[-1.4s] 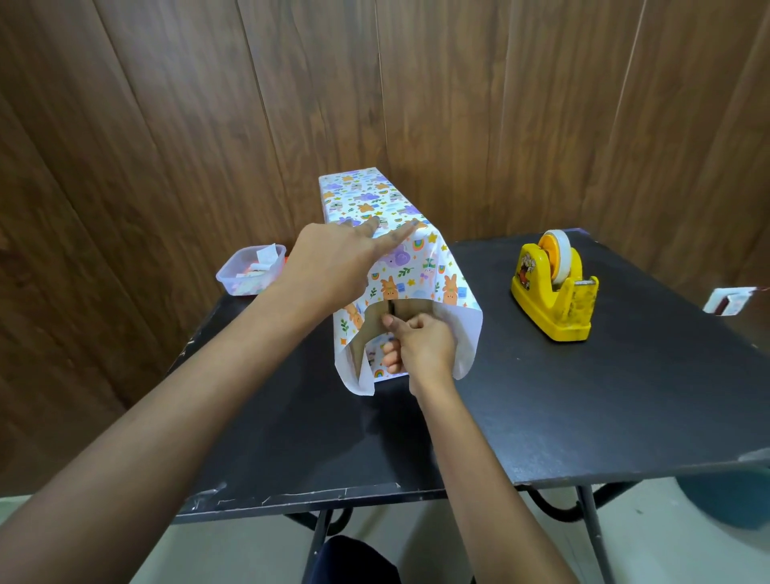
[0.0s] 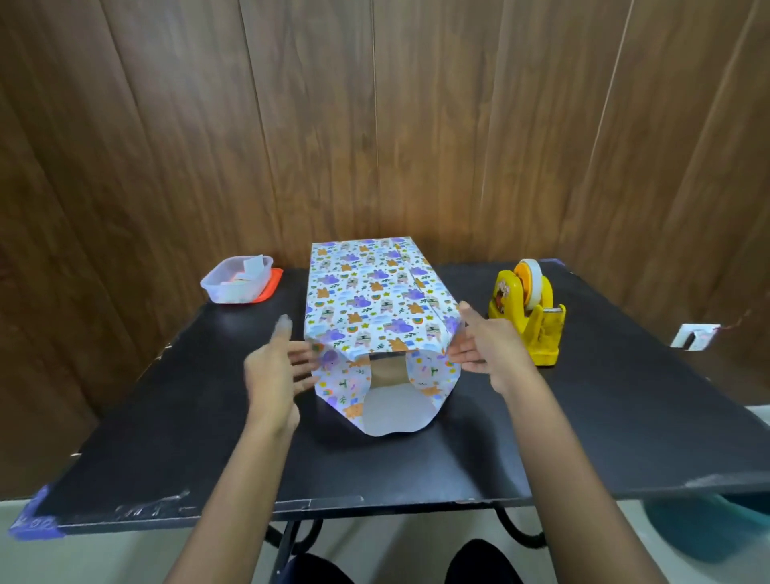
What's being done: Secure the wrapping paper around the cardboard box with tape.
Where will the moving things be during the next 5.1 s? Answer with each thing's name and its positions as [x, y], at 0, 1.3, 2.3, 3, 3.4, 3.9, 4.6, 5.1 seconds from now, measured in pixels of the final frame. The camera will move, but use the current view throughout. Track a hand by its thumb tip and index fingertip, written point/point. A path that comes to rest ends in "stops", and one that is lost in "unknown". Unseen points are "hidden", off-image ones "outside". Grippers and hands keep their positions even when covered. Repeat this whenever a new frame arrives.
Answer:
left hand: [286, 316]/[311, 342] [349, 360]/[353, 378] [370, 356]/[412, 320] [371, 359]/[411, 314] [373, 360]/[410, 313] [373, 358]/[411, 313] [374, 356]/[410, 314] [376, 352]/[411, 313]
right hand: [461, 303]/[452, 340] [425, 349]/[428, 356] [431, 339]/[450, 363] [552, 307]/[565, 311] [552, 305]/[556, 308] [550, 318]/[547, 320] [433, 354]/[430, 360] [442, 357]/[440, 360]

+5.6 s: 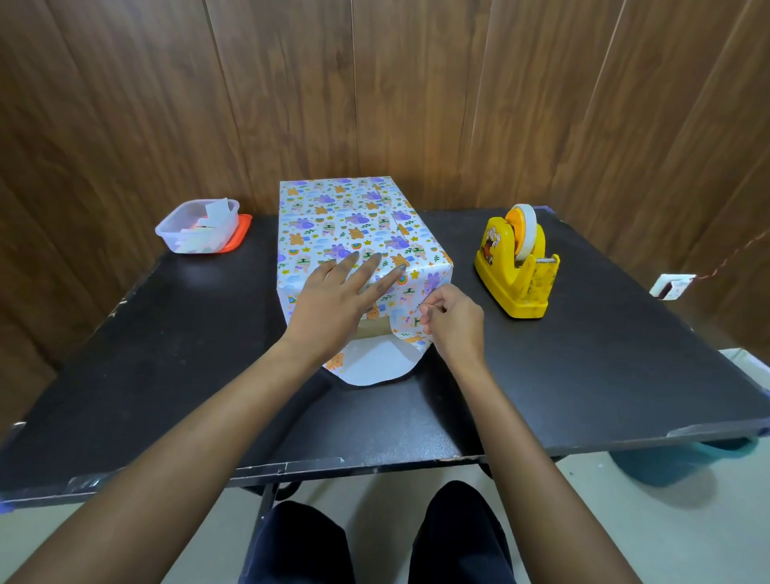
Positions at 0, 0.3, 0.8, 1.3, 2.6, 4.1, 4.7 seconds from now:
right hand: [427, 308]/[423, 307] [425, 305]/[423, 305] [425, 301]/[424, 300] [439, 317]/[425, 316] [433, 305]/[460, 309] [543, 267]/[536, 266] [529, 305]/[529, 297]

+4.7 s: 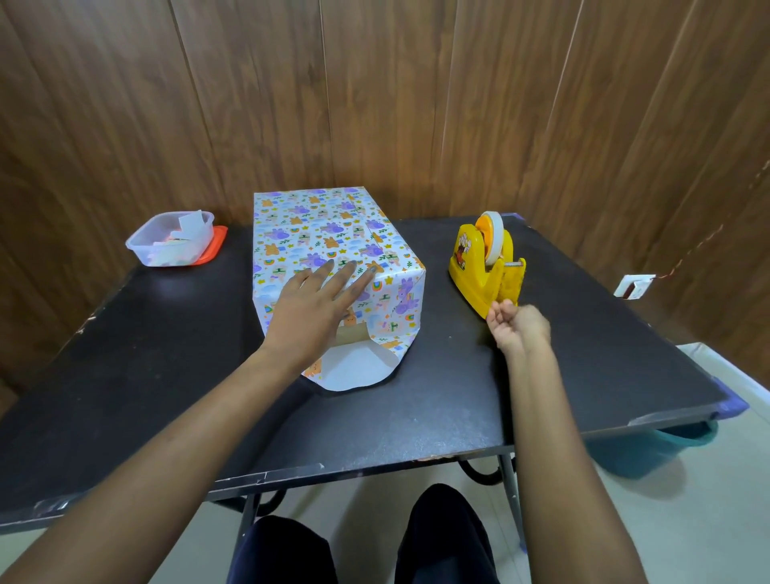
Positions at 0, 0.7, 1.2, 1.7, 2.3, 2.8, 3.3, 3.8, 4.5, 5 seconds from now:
left hand: [331, 325]/[365, 270] [284, 305]/[321, 268] [288, 306]/[323, 266] [292, 312]/[324, 269] [292, 313]/[323, 270] [288, 305]/[324, 266] [296, 309]/[325, 266] [295, 312]/[324, 268] [302, 319]/[326, 266] [296, 293]/[312, 259]
right hand: [500, 307]/[500, 299] [309, 334]/[307, 335] [297, 328]/[292, 322] [293, 330]/[290, 319] [292, 334]/[293, 320] [288, 336]/[285, 325] [293, 329]/[290, 319] [298, 324]/[292, 313] [289, 315]/[263, 323] [357, 301]/[338, 315]

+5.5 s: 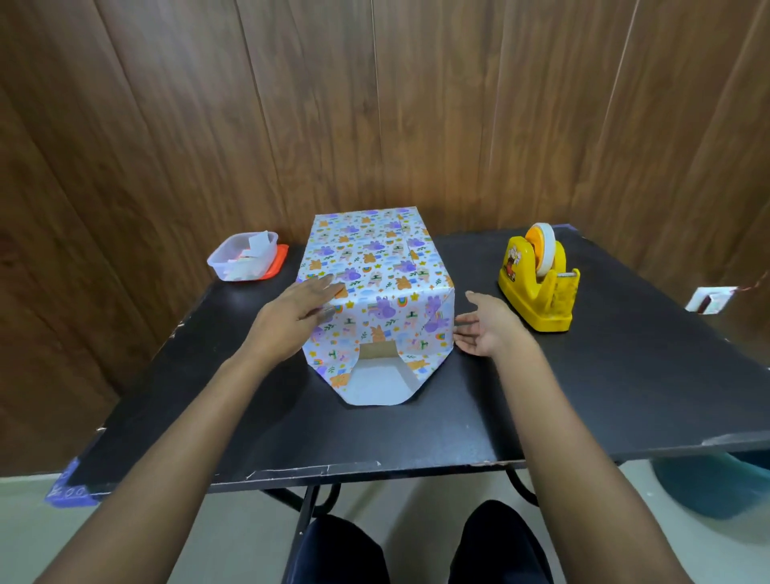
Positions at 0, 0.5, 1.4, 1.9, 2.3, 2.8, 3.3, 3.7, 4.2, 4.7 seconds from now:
cardboard box in patterned wrapping paper: [375, 281] [367, 249] [372, 274] [398, 282] stops
left hand: [331, 308]/[339, 281] [340, 262]/[342, 246] [339, 285]/[344, 318] [335, 305]/[334, 323] [333, 299]/[347, 307] [351, 313]/[350, 325] [352, 317]/[353, 327] [354, 312]/[354, 330] [351, 311]/[343, 339] [351, 314]/[351, 330]
right hand: [462, 293]/[449, 320] [408, 175]/[393, 193] [442, 265]/[442, 266] [465, 287]/[479, 319] [461, 301]/[460, 309] [463, 304]/[461, 306] [464, 304]/[462, 305] [465, 304]/[463, 305] [454, 314]/[455, 316] [456, 316]/[455, 313]

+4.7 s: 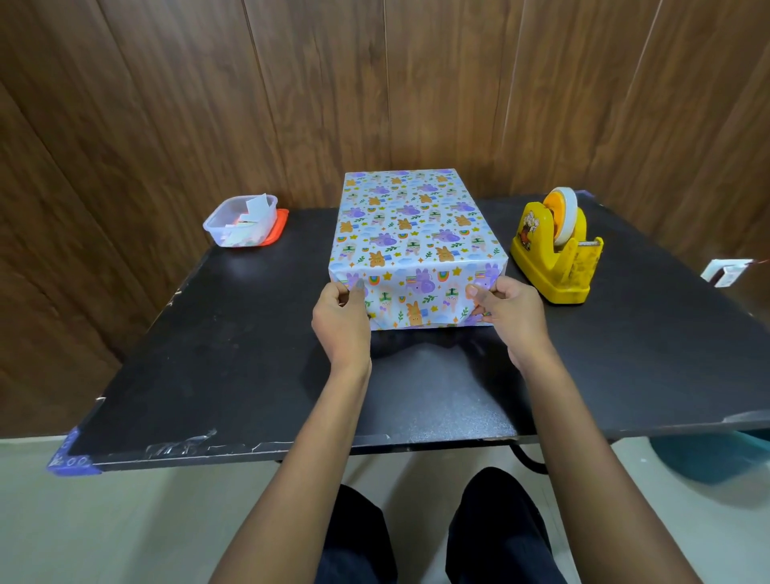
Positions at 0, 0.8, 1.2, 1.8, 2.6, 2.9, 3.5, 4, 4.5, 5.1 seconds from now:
left hand: [359, 283]/[359, 300] [356, 286]/[358, 299] [354, 277]/[316, 253] [367, 266]/[432, 274] [384, 267]/[444, 278] [389, 266]/[460, 270] [385, 267]/[451, 273] [389, 273]/[461, 271] stops
right hand: [470, 286]/[468, 283] [468, 287]/[469, 286] [469, 283]/[470, 288] [465, 295]/[478, 292] [467, 296]/[491, 302] [595, 217]/[596, 227] [574, 234]/[598, 228] [583, 250]/[576, 255] [566, 294]/[562, 285] [479, 291]/[478, 300]

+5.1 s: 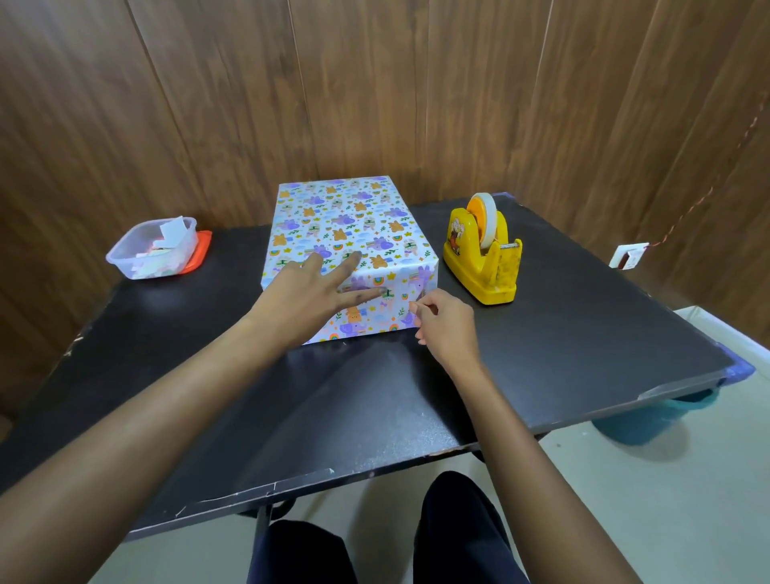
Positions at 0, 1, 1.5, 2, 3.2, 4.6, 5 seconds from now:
left hand: [320, 296]/[394, 286] [320, 289]/[392, 282] [302, 316]/[354, 258] [295, 300]/[341, 261] [294, 292]/[343, 256] [336, 283]/[359, 244] [336, 283]/[358, 243]
right hand: [414, 302]/[413, 311] [405, 292]/[440, 301] [507, 228]/[512, 241] [504, 236]/[510, 236] [505, 260]/[498, 262] [337, 322]/[336, 322] [331, 312]/[329, 314]

